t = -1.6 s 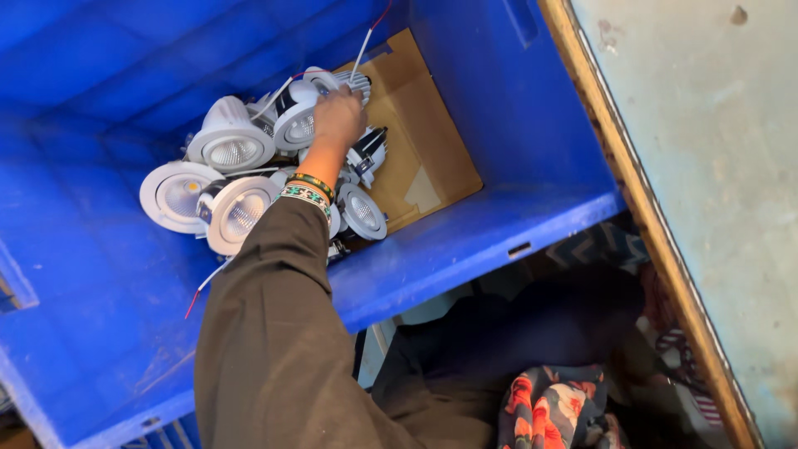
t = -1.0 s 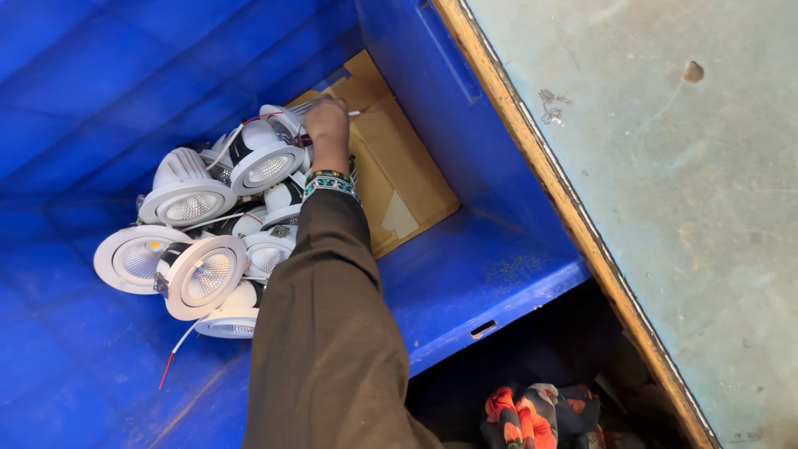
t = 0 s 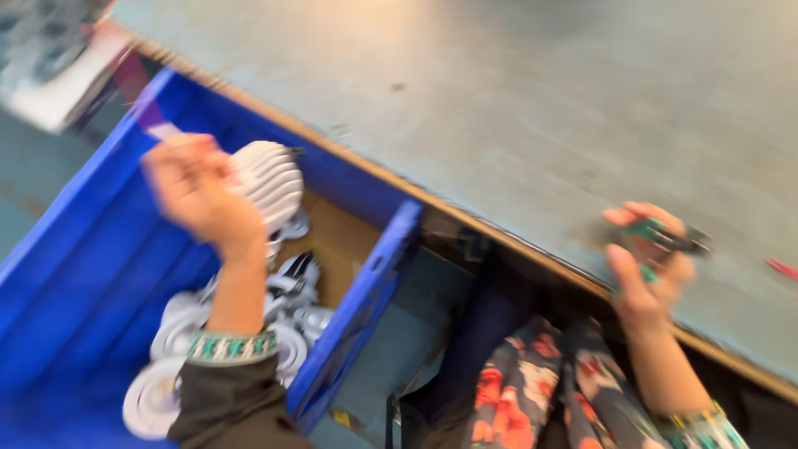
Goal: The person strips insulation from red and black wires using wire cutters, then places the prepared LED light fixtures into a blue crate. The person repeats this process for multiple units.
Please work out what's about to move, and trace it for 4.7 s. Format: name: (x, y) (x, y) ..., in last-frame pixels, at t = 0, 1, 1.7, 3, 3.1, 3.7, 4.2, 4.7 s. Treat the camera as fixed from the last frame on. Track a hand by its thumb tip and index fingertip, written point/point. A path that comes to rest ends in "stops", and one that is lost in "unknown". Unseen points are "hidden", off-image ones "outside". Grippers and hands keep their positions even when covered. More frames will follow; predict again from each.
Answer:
white LED downlight with wires: (262, 185) (723, 36) outside (740, 145) (740, 148) (745, 143) stops
green-handled wire cutters: (661, 243) outside outside outside outside outside outside outside
left hand: (178, 139)/(197, 149) outside outside outside outside outside outside outside
right hand: (613, 248)/(636, 208) outside outside outside outside outside outside outside

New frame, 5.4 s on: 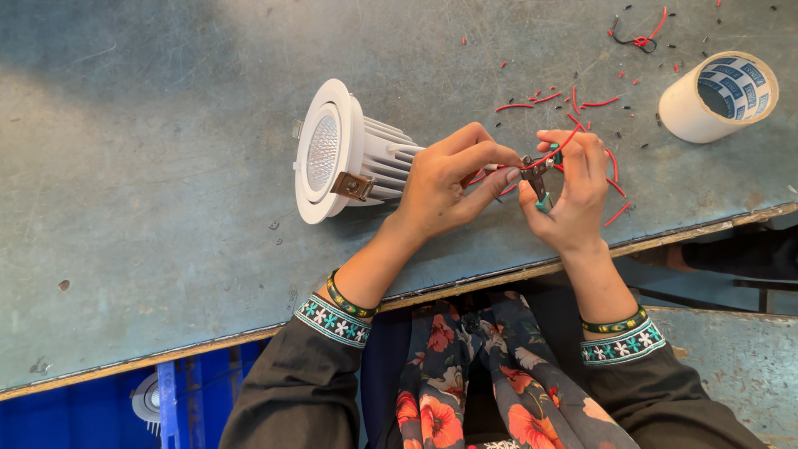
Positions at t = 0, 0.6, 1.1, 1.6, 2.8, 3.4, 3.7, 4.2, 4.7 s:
white LED downlight with wires: (348, 155) (348, 153) (352, 156) (332, 181) (355, 156) stops
green-handled wire cutters: (540, 176) (540, 177) (534, 184) (506, 177) (542, 183) stops
left hand: (513, 176)/(516, 163) (512, 178)/(515, 165) (510, 178)/(510, 167) (477, 177)/(470, 166) (518, 184)/(519, 171) (520, 183)/(523, 169) stops
right hand: (523, 182)/(542, 137) (525, 186)/(539, 147) (524, 190)/(535, 153) (502, 192)/(510, 137) (527, 191)/(541, 140) (529, 190)/(547, 147) (531, 190)/(551, 157) (527, 190)/(553, 145) (533, 189)/(556, 163)

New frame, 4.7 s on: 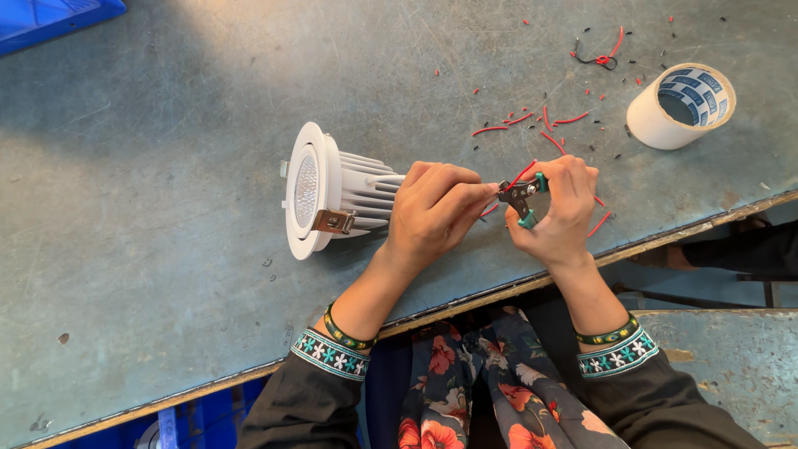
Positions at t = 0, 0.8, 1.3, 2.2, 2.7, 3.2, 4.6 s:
green-handled wire cutters: (522, 197) (521, 196) (520, 196) (516, 207) (517, 210) (518, 216) (526, 200)
left hand: (494, 200)/(492, 186) (492, 202)/(492, 187) (490, 199)/(490, 187) (494, 208)/(488, 197) (497, 213)/(493, 202) (496, 215)/(491, 212) (489, 202)/(490, 190)
right hand: (513, 202)/(529, 176) (509, 202)/(526, 168) (508, 210)/(515, 166) (506, 223)/(506, 176) (508, 226)/(507, 176) (508, 231)/(504, 185) (510, 215)/(518, 168)

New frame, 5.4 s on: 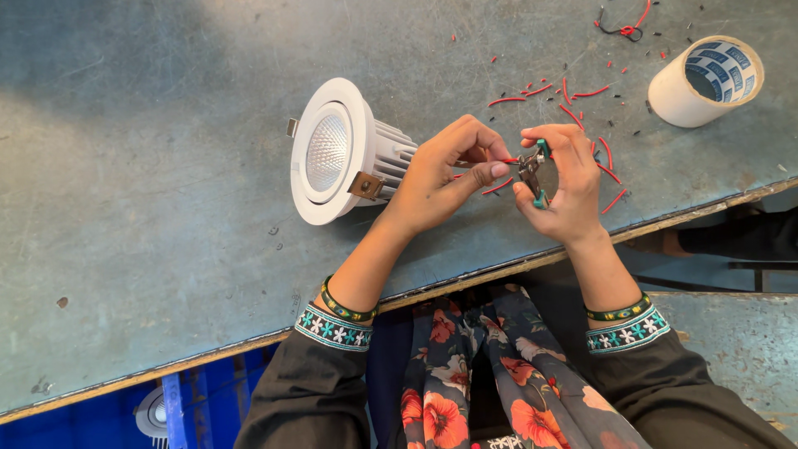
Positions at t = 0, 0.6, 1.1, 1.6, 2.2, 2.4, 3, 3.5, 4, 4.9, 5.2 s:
green-handled wire cutters: (532, 171) (533, 172) (533, 172) (533, 172) (533, 173) (533, 174) (534, 174) (534, 171) (535, 173) (522, 187) (597, 152)
left hand: (506, 170)/(500, 161) (503, 177)/(501, 161) (503, 177)/(503, 174) (502, 177)/(503, 171) (500, 175)/(500, 172) (500, 175)/(501, 172) (499, 176)/(501, 171) (499, 174)/(499, 168) (509, 182)/(485, 171) (500, 159)/(498, 171) (486, 155)/(489, 167)
right hand: (518, 185)/(530, 136) (502, 180)/(540, 133) (505, 177)/(538, 137) (510, 175)/(538, 141) (507, 175)/(538, 140) (509, 175)/(536, 143) (511, 174)/(537, 143) (509, 170)/(538, 148) (513, 173)/(531, 157) (511, 225)/(498, 194) (584, 189)/(556, 163)

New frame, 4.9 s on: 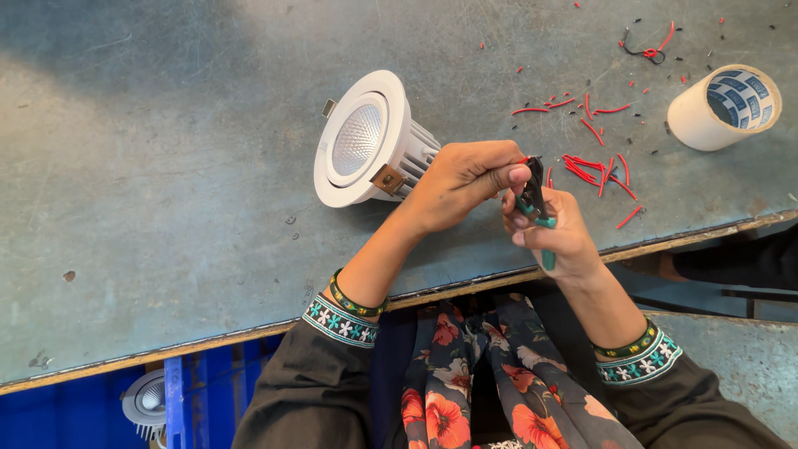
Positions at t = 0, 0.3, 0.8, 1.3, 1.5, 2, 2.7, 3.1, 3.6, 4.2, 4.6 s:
green-handled wire cutters: (535, 205) (612, 176) (603, 167) (614, 177) (613, 182) (605, 183) (551, 171) (550, 172) (550, 174) (546, 177) (543, 184)
left hand: (523, 171)/(518, 184) (509, 167)/(509, 180) (519, 184)/(516, 169) (515, 174)/(511, 167) (515, 171)/(509, 165) (518, 169)/(512, 165) (522, 173)/(520, 167) (521, 173)/(519, 168) (520, 174)/(518, 168) (517, 175)/(510, 172) (522, 173)/(514, 188)
right hand: (522, 240)/(511, 209) (597, 211)/(571, 184) (579, 207)/(554, 165) (587, 219)/(562, 171) (584, 229)/(561, 179) (554, 203)/(573, 159) (532, 180)/(546, 144) (533, 179)/(548, 148) (533, 176)/(549, 154) (531, 180)/(544, 160) (521, 196)/(525, 177)

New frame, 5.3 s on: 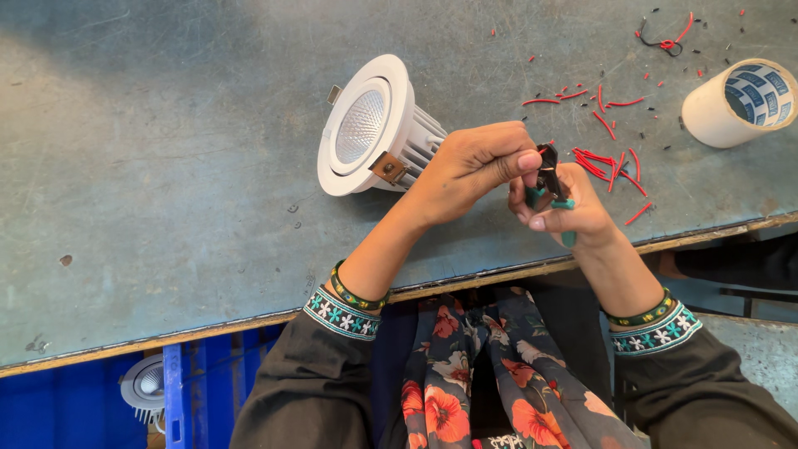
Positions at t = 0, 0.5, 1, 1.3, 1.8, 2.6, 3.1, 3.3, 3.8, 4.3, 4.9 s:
white LED downlight with wires: (377, 130) (376, 128) (372, 131) (370, 131) (374, 130) (378, 128) (382, 119) (387, 121) (381, 132) (386, 126) (388, 100)
green-handled wire cutters: (550, 185) (552, 188) (584, 167) (546, 166) (550, 168) (551, 173) (545, 190) (542, 193) (724, 132) (696, 173) outside
left hand: (532, 156)/(522, 182) (532, 153)/(528, 177) (514, 157)/(517, 162) (519, 159)/(519, 160) (521, 163)/(520, 163) (524, 168)/(521, 174) (525, 170)/(518, 198) (519, 160)/(516, 194) (483, 160)/(484, 192) (458, 172)/(500, 148) (380, 139)/(335, 82)
right hand: (542, 225)/(533, 192) (554, 233)/(531, 182) (558, 199)/(551, 157) (530, 177)/(536, 145) (536, 176)/(538, 149) (527, 174)/(545, 161) (523, 212)/(531, 198) (527, 226)/(526, 199) (685, 163)/(662, 151) (656, 204)/(656, 161) (766, 177)/(766, 141)

